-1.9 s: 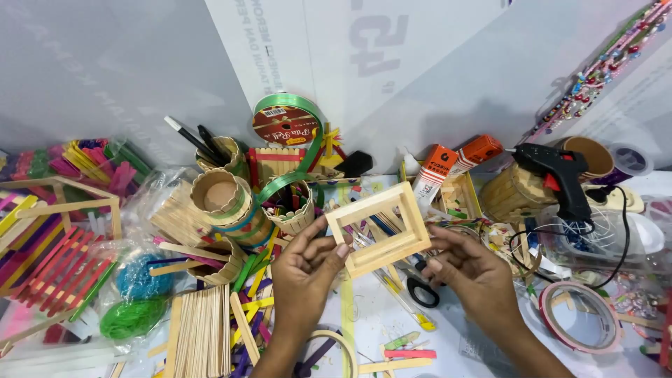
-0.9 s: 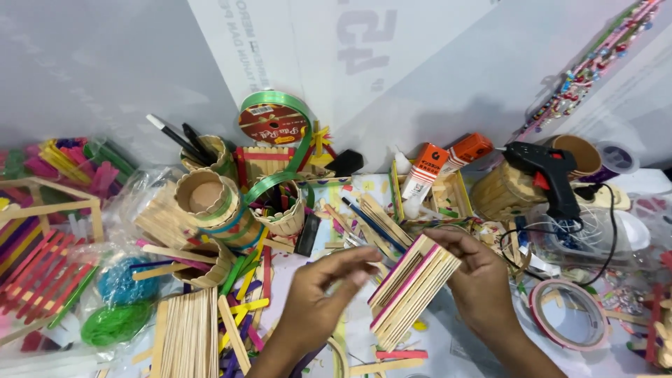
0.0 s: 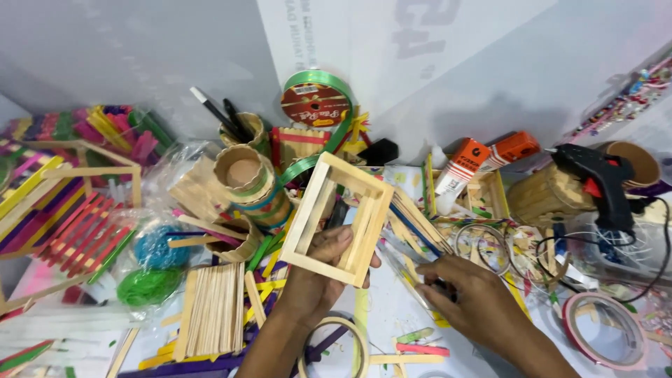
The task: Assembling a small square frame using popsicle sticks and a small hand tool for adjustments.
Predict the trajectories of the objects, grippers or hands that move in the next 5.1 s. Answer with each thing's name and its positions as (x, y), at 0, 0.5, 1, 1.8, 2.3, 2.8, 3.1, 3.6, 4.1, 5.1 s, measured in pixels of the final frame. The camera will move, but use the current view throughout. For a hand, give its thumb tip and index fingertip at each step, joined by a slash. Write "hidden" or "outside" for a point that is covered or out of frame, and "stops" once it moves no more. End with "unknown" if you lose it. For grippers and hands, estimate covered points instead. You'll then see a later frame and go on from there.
square popsicle-stick frame: (338, 219) (319, 207) (332, 215) (368, 234) (399, 254) (404, 257) (408, 260) (408, 259) (406, 256) (389, 246)
clear and yellow craft knife: (415, 291) (415, 291) (423, 283) (435, 281) (445, 319) (449, 320) (445, 323) (442, 324) (439, 325) (419, 325)
left hand: (351, 236)/(376, 234) (331, 222)/(344, 210) (344, 227)/(341, 201) (369, 243)/(379, 235) (382, 250)/(391, 233) (384, 252)/(394, 237) (387, 254)/(394, 237) (385, 253)/(394, 238) (385, 251)/(395, 238) (378, 251)/(388, 237)
right hand: (423, 290)/(419, 277) (414, 284)/(413, 271) (412, 283)/(406, 270) (426, 270)/(406, 270) (422, 272)/(412, 286) (423, 270)/(413, 285) (419, 274)/(416, 291) (424, 280)/(410, 287) (419, 281)/(405, 289) (407, 299)/(394, 308)

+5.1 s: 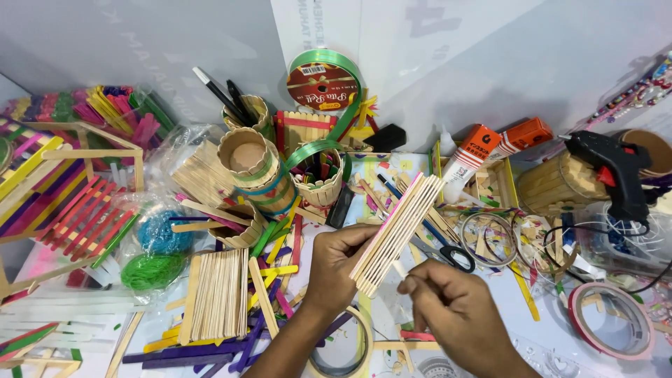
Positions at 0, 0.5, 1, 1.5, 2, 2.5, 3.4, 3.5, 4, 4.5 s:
square popsicle-stick frame: (397, 233) (407, 239) (410, 240) (410, 241) (409, 240) (410, 241) (388, 225) (377, 218) (352, 203) (356, 207)
clear and yellow craft knife: (425, 313) (440, 310) (435, 313) (432, 313) (430, 315) (426, 319) (474, 310) (456, 307) (442, 307) (443, 308)
left hand: (385, 238)/(396, 225) (390, 239)/(399, 226) (392, 238)/(401, 227) (390, 237)/(401, 227) (391, 237)/(401, 229) (390, 237)/(400, 229) (383, 242)/(390, 230) (376, 238)/(385, 227) (356, 212)/(367, 215) (360, 214)/(373, 222)
right hand: (414, 287)/(401, 296) (423, 272)/(413, 282) (424, 278)/(408, 285) (420, 279)/(407, 289) (419, 282)/(404, 292) (413, 286)/(400, 296) (491, 261)/(470, 260) (452, 266)/(436, 265) (428, 279)/(413, 268) (428, 271)/(412, 276)

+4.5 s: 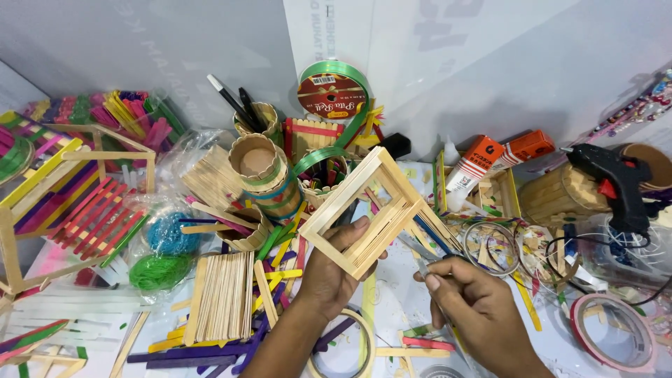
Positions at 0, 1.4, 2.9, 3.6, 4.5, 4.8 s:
square popsicle-stick frame: (362, 213) (416, 246) (416, 246) (415, 245) (416, 251) (419, 253)
clear and yellow craft knife: (446, 315) (428, 322) (421, 325) stops
left hand: (366, 221)/(379, 228) (397, 243)/(406, 236) (395, 244)/(403, 239) (394, 244)/(403, 239) (395, 247)/(404, 240) (399, 249)/(408, 247)
right hand: (433, 278)/(416, 283) (415, 289)/(404, 293) (407, 292)/(400, 301) (404, 296)/(397, 306) (406, 299)/(395, 311) (403, 299)/(397, 313)

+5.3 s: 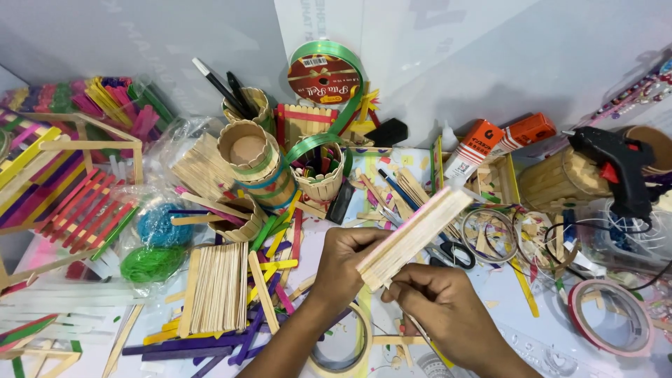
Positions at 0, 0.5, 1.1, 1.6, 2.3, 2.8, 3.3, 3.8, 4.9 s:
square popsicle-stick frame: (414, 238) (414, 240) (415, 239) (412, 238) (405, 227) (412, 230) stops
clear and yellow craft knife: (414, 320) (410, 323) (409, 322) (410, 321) (427, 298) (416, 316) stops
right hand: (393, 290)/(383, 303) (391, 290)/(384, 304) (390, 287)/(383, 303) (392, 288)/(384, 303) (405, 287)/(405, 293) (394, 294)/(393, 294) (392, 291)/(400, 304) (390, 292)/(396, 298) (388, 288)/(394, 299)

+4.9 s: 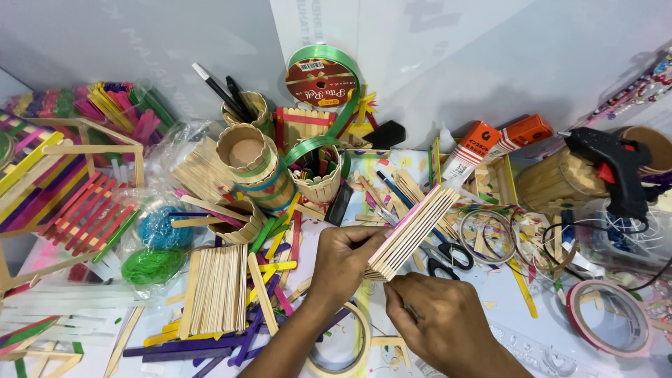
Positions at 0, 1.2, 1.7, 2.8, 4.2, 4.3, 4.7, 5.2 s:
square popsicle-stick frame: (413, 232) (366, 210) (397, 231) (408, 242) (413, 247) (412, 245) (411, 248) (413, 251)
clear and yellow craft knife: (413, 313) (459, 278) (471, 275) (475, 273) (482, 275) stops
left hand: (392, 232)/(397, 225) (368, 218)/(378, 223) (381, 231)/(388, 214) (391, 236)/(399, 223) (395, 241)/(401, 224) stops
right hand: (386, 288)/(393, 299) (429, 269)/(407, 255) (420, 274)/(415, 240) (410, 272)/(416, 258) (416, 272)/(422, 262) (412, 275)/(416, 262) stops

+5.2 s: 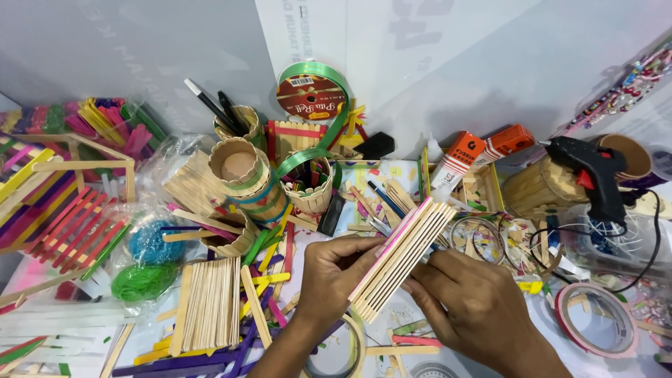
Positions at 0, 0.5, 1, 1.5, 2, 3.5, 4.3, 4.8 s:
clear and yellow craft knife: (470, 281) (472, 281) (475, 277) (477, 274) (476, 273) (477, 274) (487, 266) (496, 263)
right hand: (406, 282)/(409, 274) (412, 281)/(412, 271) (413, 276)/(414, 267) (413, 274)/(414, 261) (413, 272)/(414, 260) (419, 276)/(424, 274) (423, 267)/(425, 256) (430, 263)/(434, 252)

